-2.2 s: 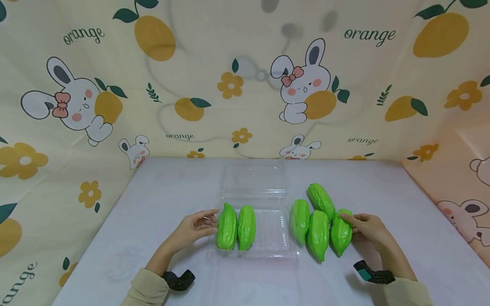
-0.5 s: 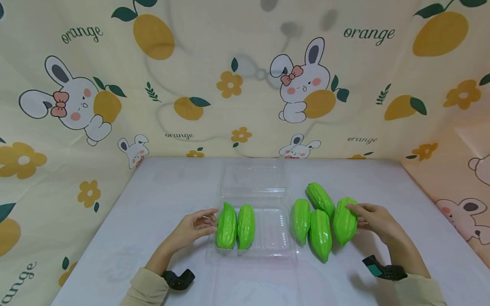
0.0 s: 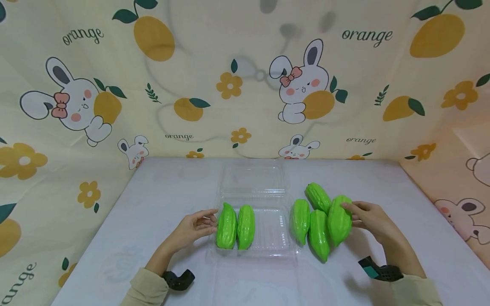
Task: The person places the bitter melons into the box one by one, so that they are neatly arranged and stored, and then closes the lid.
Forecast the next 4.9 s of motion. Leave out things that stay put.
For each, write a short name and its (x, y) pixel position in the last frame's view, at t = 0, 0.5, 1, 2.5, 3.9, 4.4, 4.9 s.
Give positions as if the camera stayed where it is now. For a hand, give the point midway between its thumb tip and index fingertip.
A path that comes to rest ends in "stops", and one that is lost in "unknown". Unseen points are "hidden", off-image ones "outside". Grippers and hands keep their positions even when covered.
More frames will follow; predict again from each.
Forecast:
green bitter melon: (339, 220) (332, 219) (323, 217) (289, 220) (266, 222) (264, 225) (263, 225)
right hand: (351, 205) (344, 202) (332, 200) (297, 202) (274, 206) (271, 210) (272, 211)

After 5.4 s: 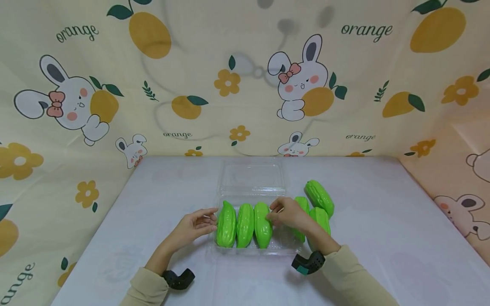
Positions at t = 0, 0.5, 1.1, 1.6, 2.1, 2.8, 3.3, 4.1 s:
right hand: (272, 214) (273, 213) (277, 212) (289, 212) (305, 211) (325, 209) (333, 212) (325, 226)

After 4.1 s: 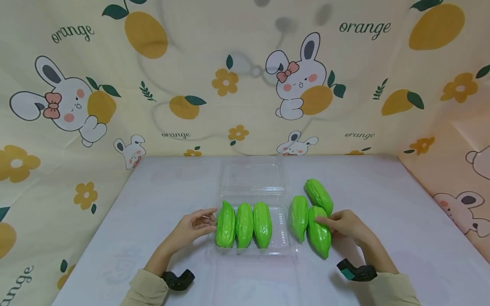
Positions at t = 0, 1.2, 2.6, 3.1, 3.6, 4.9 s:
green bitter melon: (319, 231) (323, 227) (324, 220) (319, 217) (310, 216) (292, 214)
right hand: (324, 225) (329, 217) (333, 209) (327, 208) (318, 207) (299, 204)

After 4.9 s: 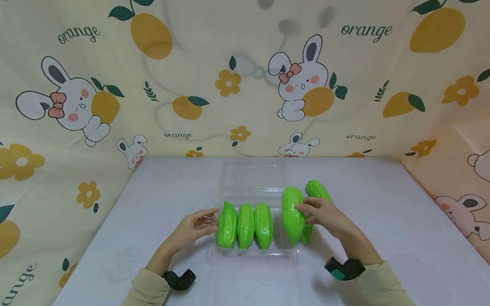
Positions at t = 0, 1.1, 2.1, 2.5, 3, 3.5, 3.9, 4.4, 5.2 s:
green bitter melon: (293, 214) (286, 216) (284, 220) (282, 223) stops
right hand: (300, 205) (294, 207) (291, 208) (289, 209) (288, 210) (289, 209) (293, 204) (301, 201) (319, 192)

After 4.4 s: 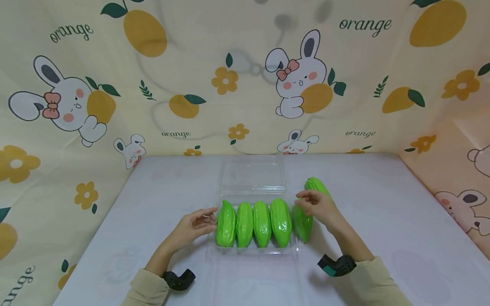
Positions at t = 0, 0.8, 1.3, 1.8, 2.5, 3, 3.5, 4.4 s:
right hand: (301, 199) (318, 190) (325, 182) (329, 180) (323, 182) (322, 183) (323, 183) (323, 179)

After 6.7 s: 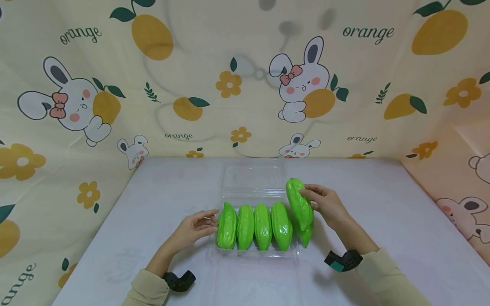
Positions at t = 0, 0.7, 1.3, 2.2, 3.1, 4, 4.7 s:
green bitter melon: (299, 204) (288, 209) (278, 213) (265, 218) (253, 218) (244, 220) (238, 220)
right hand: (305, 188) (295, 192) (287, 197) (274, 200) (264, 202) (255, 203) (248, 206)

